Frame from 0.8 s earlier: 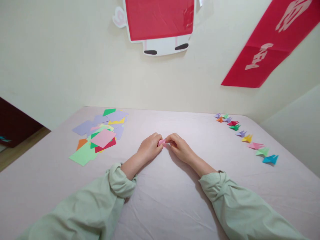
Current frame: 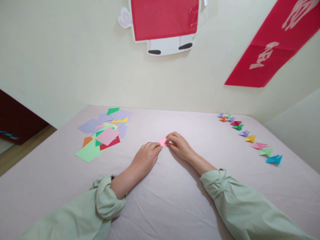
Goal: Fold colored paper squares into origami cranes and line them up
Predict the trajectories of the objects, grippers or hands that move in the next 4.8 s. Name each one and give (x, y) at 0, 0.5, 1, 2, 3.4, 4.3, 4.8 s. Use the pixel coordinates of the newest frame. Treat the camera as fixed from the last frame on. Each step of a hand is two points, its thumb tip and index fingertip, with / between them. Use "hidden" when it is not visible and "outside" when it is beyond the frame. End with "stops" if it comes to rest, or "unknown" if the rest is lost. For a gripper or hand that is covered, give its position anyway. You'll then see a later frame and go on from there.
left hand: (157, 153)/(164, 149) (160, 153)/(164, 150) (162, 157)/(166, 147) (162, 160)/(166, 151) (162, 159)/(164, 149) (161, 156)/(163, 148) (156, 147)/(164, 144)
right hand: (170, 144)/(165, 145) (167, 141)/(167, 143) (167, 141)/(167, 143) (167, 141)/(167, 142) (174, 139)/(170, 140) (170, 149)/(166, 142) (170, 150)/(165, 145)

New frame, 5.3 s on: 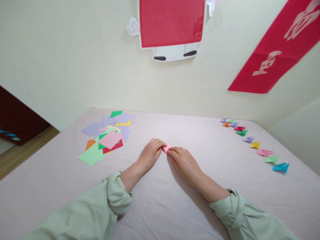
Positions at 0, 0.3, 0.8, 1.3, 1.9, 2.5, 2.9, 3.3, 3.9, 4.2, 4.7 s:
left hand: (162, 148)/(167, 147) (164, 152)/(167, 153) (166, 155)/(166, 156) (164, 152)/(164, 154) (164, 152)/(164, 154) (165, 152)/(164, 153) (165, 151)/(164, 153) (165, 150)/(165, 152) (166, 150)/(166, 152) (166, 150)/(165, 151) (163, 150)/(163, 151)
right hand: (173, 157)/(167, 154) (173, 158)/(167, 155) (174, 160)/(167, 158) (173, 157)/(168, 158) (174, 157)/(172, 158) (169, 153)/(171, 156) (172, 154)/(170, 155) (174, 155)/(170, 155) (173, 155)/(169, 156) stops

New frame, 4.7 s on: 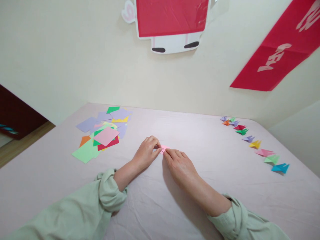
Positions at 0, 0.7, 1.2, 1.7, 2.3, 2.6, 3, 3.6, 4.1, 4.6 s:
left hand: (160, 148)/(160, 149) (162, 148)/(161, 149) (158, 148)/(162, 149) (155, 158)/(167, 152) (156, 157)/(168, 151) (158, 150)/(166, 150) (158, 148)/(166, 149) (158, 150)/(165, 150) (160, 153)/(165, 150) (161, 151)/(166, 150)
right hand: (170, 160)/(164, 155) (169, 161)/(164, 154) (170, 161)/(166, 159) (169, 161)/(165, 156) (171, 161)/(166, 157) (170, 160)/(166, 157) (166, 155)/(163, 152) (173, 161)/(169, 162) (173, 134)/(168, 134) (169, 138)/(167, 138)

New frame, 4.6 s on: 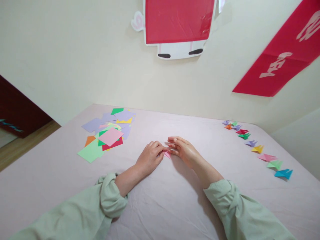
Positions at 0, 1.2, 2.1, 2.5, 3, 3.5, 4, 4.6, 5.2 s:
small folded pink origami paper: (167, 154) (168, 152) (165, 144) (166, 153) (169, 153) stops
left hand: (163, 153)/(169, 152) (167, 155)/(169, 153) (163, 145)/(161, 148) (166, 149)/(165, 148) (164, 157)/(169, 155) (165, 158)/(167, 156) (165, 155)/(165, 157) (167, 152)/(165, 155) (161, 153)/(167, 155)
right hand: (173, 140)/(170, 140) (171, 141)/(168, 140) (169, 147)/(168, 146) (169, 150)/(170, 153) (172, 148)/(170, 148) (179, 156)/(171, 153) (173, 153)/(173, 156) stops

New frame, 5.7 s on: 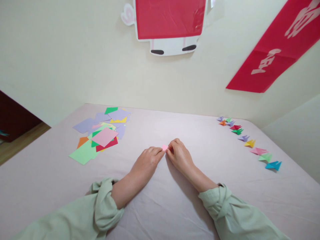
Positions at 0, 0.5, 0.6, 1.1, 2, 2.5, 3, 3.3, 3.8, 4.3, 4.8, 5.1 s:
left hand: (160, 159)/(166, 153) (160, 159)/(165, 154) (159, 159)/(165, 154) (155, 161)/(163, 156) (161, 154)/(163, 156) (160, 151)/(163, 154) (160, 152)/(163, 154) (160, 152)/(162, 155) (162, 151)/(164, 153) (163, 150)/(164, 152) (162, 148)/(163, 150) (160, 154)/(165, 153)
right hand: (170, 149)/(170, 152) (175, 152)/(168, 152) (174, 155)/(166, 154) (174, 156)/(169, 157) (169, 158)/(163, 156) (169, 160)/(163, 159) (170, 161)/(163, 159) (170, 162)/(164, 161) (170, 163)/(164, 162) (170, 166)/(163, 160) (167, 170)/(163, 162) (167, 168)/(163, 162)

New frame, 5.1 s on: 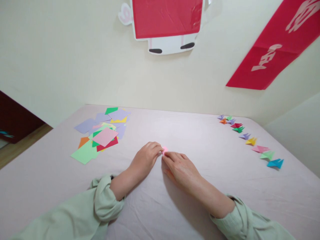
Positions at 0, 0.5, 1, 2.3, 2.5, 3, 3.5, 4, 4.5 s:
small folded pink origami paper: (165, 151) (165, 150) (164, 150) (165, 152) (165, 151) (166, 151) (164, 151) (169, 141) (167, 143)
left hand: (160, 153)/(165, 152) (157, 159)/(166, 155) (158, 152)/(164, 153) (156, 156)/(166, 154) (162, 159)/(166, 155) (164, 155)/(165, 153) (163, 154)/(165, 149) (167, 143)/(166, 146) (167, 143)/(166, 148)
right hand: (167, 167)/(163, 161) (168, 167)/(162, 159) (168, 161)/(164, 159) (169, 164)/(163, 160) (171, 162)/(165, 165) (172, 148)/(167, 149) (171, 150)/(167, 149) (169, 143)/(170, 144) (169, 142)/(168, 143)

